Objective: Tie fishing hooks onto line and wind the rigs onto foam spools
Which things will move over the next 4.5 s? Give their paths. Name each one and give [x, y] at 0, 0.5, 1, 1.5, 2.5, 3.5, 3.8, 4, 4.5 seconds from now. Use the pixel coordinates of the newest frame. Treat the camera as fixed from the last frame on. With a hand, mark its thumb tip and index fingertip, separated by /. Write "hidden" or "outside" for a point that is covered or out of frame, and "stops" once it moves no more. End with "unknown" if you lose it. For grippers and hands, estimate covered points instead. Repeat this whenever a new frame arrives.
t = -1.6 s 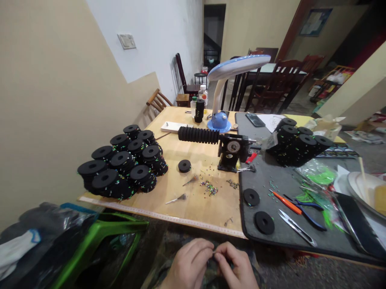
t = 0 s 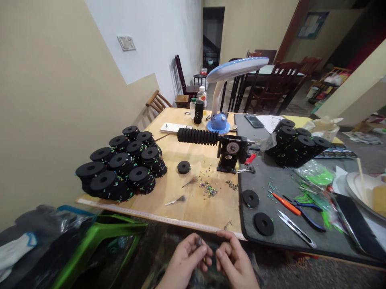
bundle of fishing hooks: [200, 243] [208, 251] [214, 243] [204, 235] [201, 247] stops
left hand: [209, 245]/[205, 250] [217, 259]/[213, 259] [221, 251]/[215, 254] [213, 237]/[211, 243] [207, 250]/[203, 252] [207, 249]/[204, 249] [209, 248]/[204, 250] [208, 247]/[205, 249] [211, 247]/[207, 254]
right hand: [219, 248]/[215, 236] [213, 249]/[211, 230] [210, 254]/[208, 229] [209, 243]/[214, 254] [205, 255]/[213, 261] [204, 253]/[214, 258] [205, 250]/[214, 256] [205, 245]/[213, 254] [205, 243]/[210, 251]

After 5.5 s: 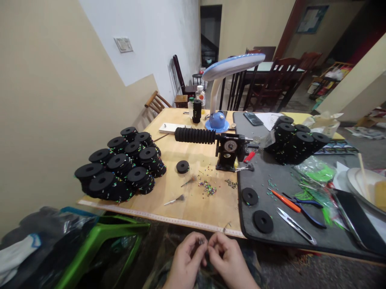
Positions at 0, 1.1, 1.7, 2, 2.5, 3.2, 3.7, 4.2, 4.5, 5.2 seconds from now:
bundle of fishing hooks: [201, 242] [208, 248] [195, 243] [190, 237] [176, 217] [178, 211] [187, 204] [200, 203] stops
silver thread snips: [297, 226] [297, 226] [297, 226] [297, 226] [297, 226] [297, 226] [297, 226] [297, 226] [297, 226] [290, 222]
thin fishing line with small hook: hidden hidden hidden hidden hidden hidden [204, 214] [222, 213] [221, 218] [221, 229]
left hand: [210, 243]/[208, 247] [215, 252]/[209, 254] [209, 244]/[206, 248] [202, 243]/[199, 247] [185, 223]/[183, 225] [190, 214]/[185, 216] [197, 205]/[195, 207] [207, 207]/[208, 202] [222, 217]/[219, 217] [221, 223]/[218, 228]
right hand: [206, 248]/[210, 253] [219, 232]/[217, 242] [207, 239]/[209, 243] [206, 244]/[205, 251] [215, 223]/[215, 227] [222, 217]/[218, 218] [203, 214]/[209, 222] [224, 211]/[223, 216] [222, 219]/[217, 222] [297, 228]/[292, 226]

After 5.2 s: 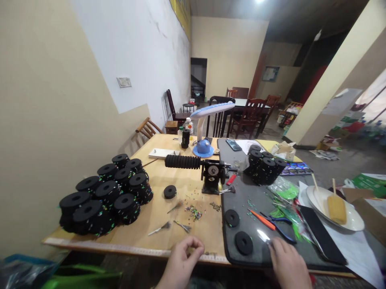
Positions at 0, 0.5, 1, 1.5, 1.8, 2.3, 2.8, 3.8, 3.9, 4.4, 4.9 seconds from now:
silver thread snips: [267, 241] [244, 250] [213, 262] [216, 264] [261, 239] [270, 242] stops
thin fishing line with small hook: [204, 252] [207, 254] [207, 260] [208, 262] [204, 262] [188, 252] [178, 249] [175, 253] [176, 253] [174, 252] [177, 253]
left hand: [204, 246]/[202, 252] [205, 251]/[205, 260] [203, 261]/[206, 269] [203, 262]/[206, 271] [202, 258]/[202, 268] [187, 246]/[186, 255] [170, 242]/[170, 249] [165, 277]/[172, 277] [165, 277]/[172, 277] [164, 275]/[171, 270] [163, 277]/[171, 265]
right hand: [272, 245]/[270, 245] [253, 250]/[252, 246] [216, 268]/[218, 272] [220, 268]/[221, 275] [258, 242]/[260, 238] [210, 249]/[205, 238] [185, 253]/[186, 264] [181, 253]/[181, 259] [180, 252]/[181, 258] [180, 250]/[179, 257] [186, 251]/[184, 258]

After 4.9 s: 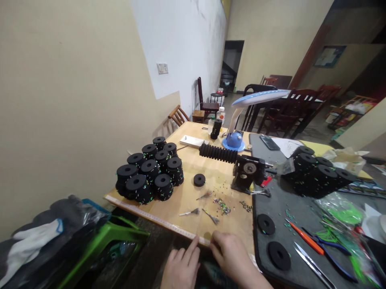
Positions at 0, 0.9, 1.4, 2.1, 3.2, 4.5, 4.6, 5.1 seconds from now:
thin fishing line with small hook: [205, 242] [214, 245] [213, 245] [237, 251] [242, 246] [243, 247] [243, 248] [245, 251]
left hand: [192, 259]/[199, 250] [195, 258]/[199, 258] [196, 256]/[200, 255] [243, 250]/[233, 258] [245, 243]/[234, 249] [243, 244]/[234, 252] [245, 247]/[235, 253] [249, 250]/[236, 254]
right hand: [215, 243]/[212, 249] [231, 251]/[226, 254] [232, 254]/[227, 256] [247, 260]/[237, 251] [263, 258]/[262, 265] [259, 258]/[257, 265] [257, 258]/[253, 261] [250, 255]/[247, 259]

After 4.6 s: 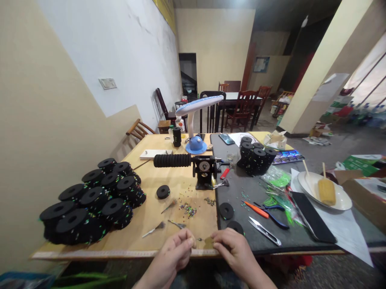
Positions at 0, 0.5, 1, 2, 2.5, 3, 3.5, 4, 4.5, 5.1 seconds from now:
right hand: [216, 243]/[213, 248] [206, 243]/[203, 248] [213, 244]/[212, 250] [208, 243]/[207, 248] [209, 244]/[204, 239] [206, 241]/[206, 247] [210, 243]/[209, 249] [202, 243]/[201, 247] [207, 243]/[207, 249] [205, 245]/[201, 243]

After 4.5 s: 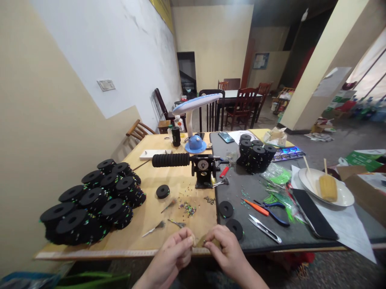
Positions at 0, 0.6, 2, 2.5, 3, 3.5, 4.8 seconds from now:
thin fishing line with small hook: [199, 243] [200, 244] [199, 243] [200, 241] [199, 242] [195, 242] [170, 247]
left hand: [194, 236]/[189, 245] [198, 240]/[194, 249] [201, 240]/[193, 252] [200, 237]/[193, 247] [200, 237]/[192, 247] [189, 240]/[182, 252] [149, 246]/[155, 251]
right hand: [206, 241]/[206, 248] [204, 243]/[200, 241] [203, 243]/[205, 249] [205, 243]/[206, 249] [205, 242]/[205, 248] [215, 239]/[210, 240] [191, 249]/[189, 254]

